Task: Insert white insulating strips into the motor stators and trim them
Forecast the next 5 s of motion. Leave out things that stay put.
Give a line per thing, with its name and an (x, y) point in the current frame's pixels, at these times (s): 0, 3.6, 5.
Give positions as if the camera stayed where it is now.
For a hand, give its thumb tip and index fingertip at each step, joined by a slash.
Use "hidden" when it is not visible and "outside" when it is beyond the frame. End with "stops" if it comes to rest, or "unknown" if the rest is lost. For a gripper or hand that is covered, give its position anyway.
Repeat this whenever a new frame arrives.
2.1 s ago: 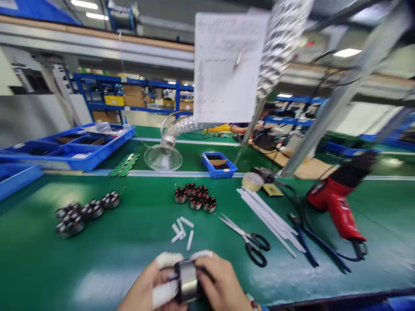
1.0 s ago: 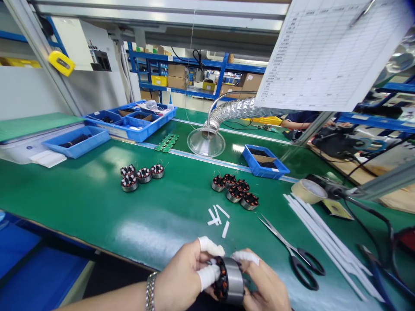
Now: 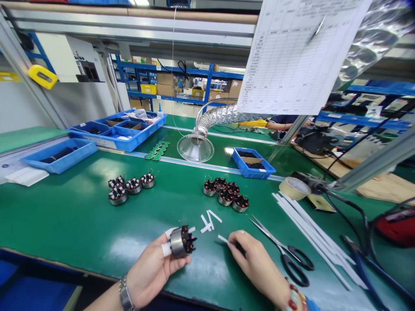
steel motor stator with copper windings: (182, 242) (207, 287) (184, 252)
short white insulating strip: (210, 220) (210, 220) (219, 239)
left hand: (185, 243)/(185, 231) (201, 280)/(204, 263) (191, 252)/(190, 238)

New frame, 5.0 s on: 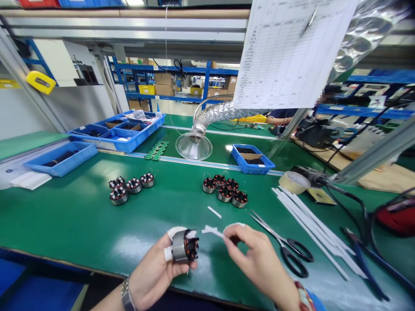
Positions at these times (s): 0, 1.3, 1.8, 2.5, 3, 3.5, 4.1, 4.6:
steel motor stator with copper windings: (184, 246) (217, 280) (210, 280) (207, 277) (188, 250) (189, 256) (190, 265) (191, 260)
black-handled scissors: (281, 241) (281, 241) (281, 241) (281, 241) (274, 234) (254, 251) (225, 275) (227, 276)
left hand: (190, 247)/(190, 233) (206, 276)/(208, 258) (205, 279)/(200, 258) (202, 275)/(201, 261) (193, 251)/(195, 241) (193, 257)/(196, 241) (196, 262)/(199, 244) (198, 264)/(200, 245)

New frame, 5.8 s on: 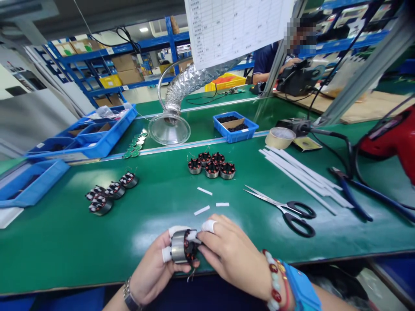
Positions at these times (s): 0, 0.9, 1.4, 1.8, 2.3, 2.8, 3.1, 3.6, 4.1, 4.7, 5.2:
steel motor stator with copper windings: (184, 246) (181, 235) (180, 238) (187, 247) (209, 259) (204, 266) (207, 267) (203, 273) (203, 270) (197, 265) (199, 266)
short white insulating strip: (202, 210) (199, 214) (205, 225) (201, 242) hidden hidden hidden hidden hidden hidden hidden
left hand: (190, 248)/(192, 233) (184, 235)/(184, 221) (185, 240)/(186, 224) (184, 248)/(189, 229) (199, 265)/(198, 243) (198, 266)/(195, 248) (197, 271)/(199, 253) (191, 269)/(204, 252) (190, 266)/(201, 249) (190, 267)/(188, 245) (194, 267)/(190, 247)
right hand: (201, 244)/(197, 242) (206, 210)/(205, 217) (213, 229)/(211, 231) (203, 242)/(202, 249) (214, 252)/(221, 268) (217, 256)/(208, 257) (213, 256)/(209, 255) unknown

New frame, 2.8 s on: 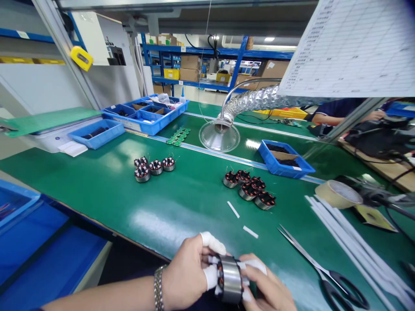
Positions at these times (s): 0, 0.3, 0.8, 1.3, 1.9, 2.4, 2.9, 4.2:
steel motor stator with copper windings: (230, 280) (232, 283) (230, 286) (227, 283) (222, 274) (223, 276) (201, 234) (209, 246)
short white insulating strip: (233, 209) (233, 209) (233, 209) (233, 209) (233, 209) (233, 209) (230, 206) (234, 255)
left hand: (226, 276)/(226, 258) (223, 280)/(231, 265) (216, 274)/(234, 267) (215, 271)/(229, 262) (215, 272)/(218, 251) (218, 274)/(219, 254) (205, 235)/(205, 219) (212, 245)/(215, 229)

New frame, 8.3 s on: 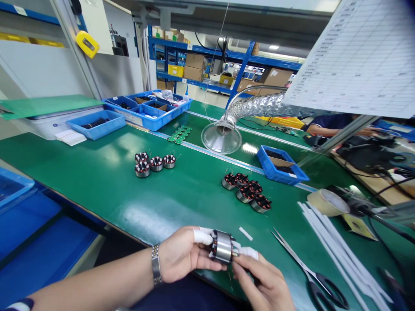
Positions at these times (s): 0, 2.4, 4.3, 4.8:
steel motor stator with copper windings: (222, 247) (204, 227) (234, 281) (232, 283)
left hand: (216, 241)/(229, 238) (209, 225)/(215, 227) (226, 273)/(229, 258) (225, 277)/(229, 263)
right hand: (234, 265)/(228, 260) (355, 233)/(349, 234) unknown

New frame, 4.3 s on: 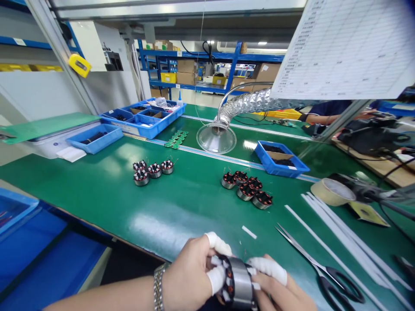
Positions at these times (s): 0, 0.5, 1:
left hand: (228, 275)/(230, 259) (226, 280)/(230, 264) (222, 283)/(227, 262)

